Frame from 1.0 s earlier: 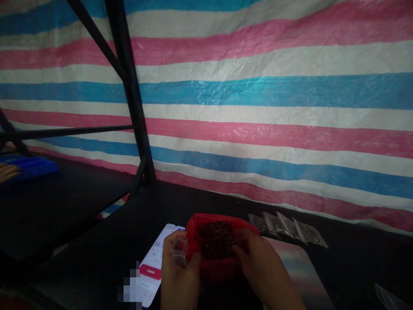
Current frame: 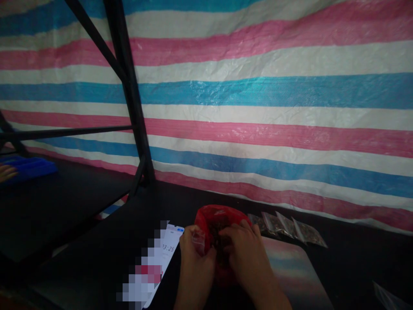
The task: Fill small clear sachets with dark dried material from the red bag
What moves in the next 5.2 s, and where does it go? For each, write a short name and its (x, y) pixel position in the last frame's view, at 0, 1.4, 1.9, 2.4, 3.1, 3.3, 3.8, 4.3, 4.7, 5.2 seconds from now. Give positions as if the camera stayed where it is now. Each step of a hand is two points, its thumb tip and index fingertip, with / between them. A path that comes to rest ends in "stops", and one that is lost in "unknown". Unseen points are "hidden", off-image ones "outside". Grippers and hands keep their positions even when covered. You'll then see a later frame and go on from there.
red plastic bag of dark dried material: (221, 239) (225, 230) (225, 230) (225, 230) (225, 230) (225, 230) (225, 230) (222, 235) (224, 241) (224, 240)
small clear sachet: (198, 243) (221, 253) (221, 252) (224, 257) (224, 251) (223, 248) (223, 246) (214, 249) (207, 252) (198, 254)
small clear plastic scoop cup: hidden (230, 245) (238, 246) (237, 251) (237, 241) (241, 238) (240, 237) hidden hidden hidden
left hand: (209, 247)/(201, 232) (222, 252)/(223, 226) (225, 254)/(219, 227) (230, 255)/(226, 231) (233, 257)/(228, 230) (231, 256)/(221, 223) (233, 246)/(225, 229) unknown
right hand: (234, 248)/(218, 236) (238, 266)/(216, 237) (238, 263)/(224, 234) (238, 263)/(225, 248) (237, 252)/(232, 227) (237, 243)/(237, 223) (236, 233)/(237, 224) (242, 242)/(233, 242) (253, 250)/(237, 246) (247, 269)/(225, 253)

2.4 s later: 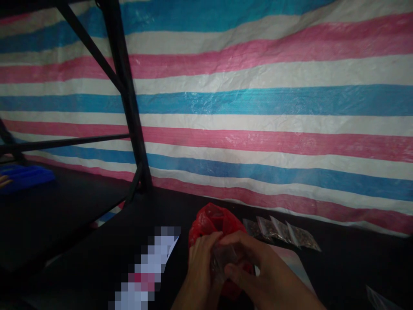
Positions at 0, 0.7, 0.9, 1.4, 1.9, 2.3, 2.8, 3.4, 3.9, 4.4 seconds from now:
red plastic bag of dark dried material: (216, 232) (216, 232) (216, 232) (216, 232) (215, 241) (216, 246) stops
small clear sachet: (217, 263) (217, 257) (216, 254) (215, 252) (206, 255) (200, 258) (191, 260) (188, 262) (186, 263) (189, 263)
small clear plastic scoop cup: (226, 256) (226, 246) (230, 242) (228, 241) hidden hidden hidden hidden hidden hidden
left hand: (222, 260)/(219, 237) (225, 263)/(220, 235) (224, 262)/(215, 228) (224, 251)/(217, 234) unknown
right hand: (228, 268)/(215, 253) (226, 257)/(222, 232) (225, 247)/(227, 228) (224, 237)/(227, 229) (235, 248)/(226, 247) (246, 255)/(230, 252) (239, 274)/(218, 259) (230, 269)/(214, 251) (212, 272)/(204, 261) (226, 272)/(211, 257)

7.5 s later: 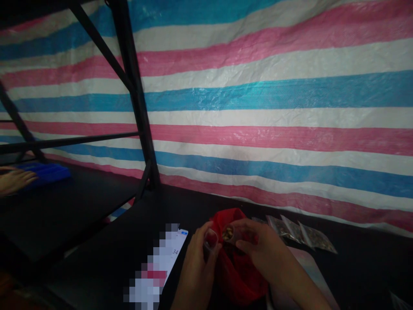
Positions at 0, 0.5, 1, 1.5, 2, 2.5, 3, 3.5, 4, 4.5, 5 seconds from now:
small clear sachet: (210, 240) (214, 248) (203, 245) (199, 245) (195, 243) (195, 244) (208, 247) (206, 248) (200, 246) (224, 255) (218, 256)
small clear plastic scoop cup: (230, 234) (218, 240) (237, 244) (232, 244) (227, 245) (225, 245) (219, 240) (227, 230) (234, 248) (236, 247) (237, 247)
left hand: (215, 238)/(211, 223) (220, 240)/(218, 230) (214, 240)/(201, 226) (210, 238)/(208, 229) (208, 233)/(202, 227) (209, 235)/(200, 226) (216, 242)/(208, 225) (215, 240)/(206, 224) (207, 249)/(197, 221) (228, 254)/(224, 236) (208, 259)/(217, 234)
right hand: (237, 242)/(225, 232) (231, 242)/(205, 235) (249, 246)/(230, 239) (241, 243)/(227, 230) (235, 253)/(222, 244) (232, 258)/(222, 248) (228, 248)/(212, 233) (233, 232)/(218, 224) (239, 257)/(224, 241) (246, 251)/(236, 242) (251, 246)/(235, 243)

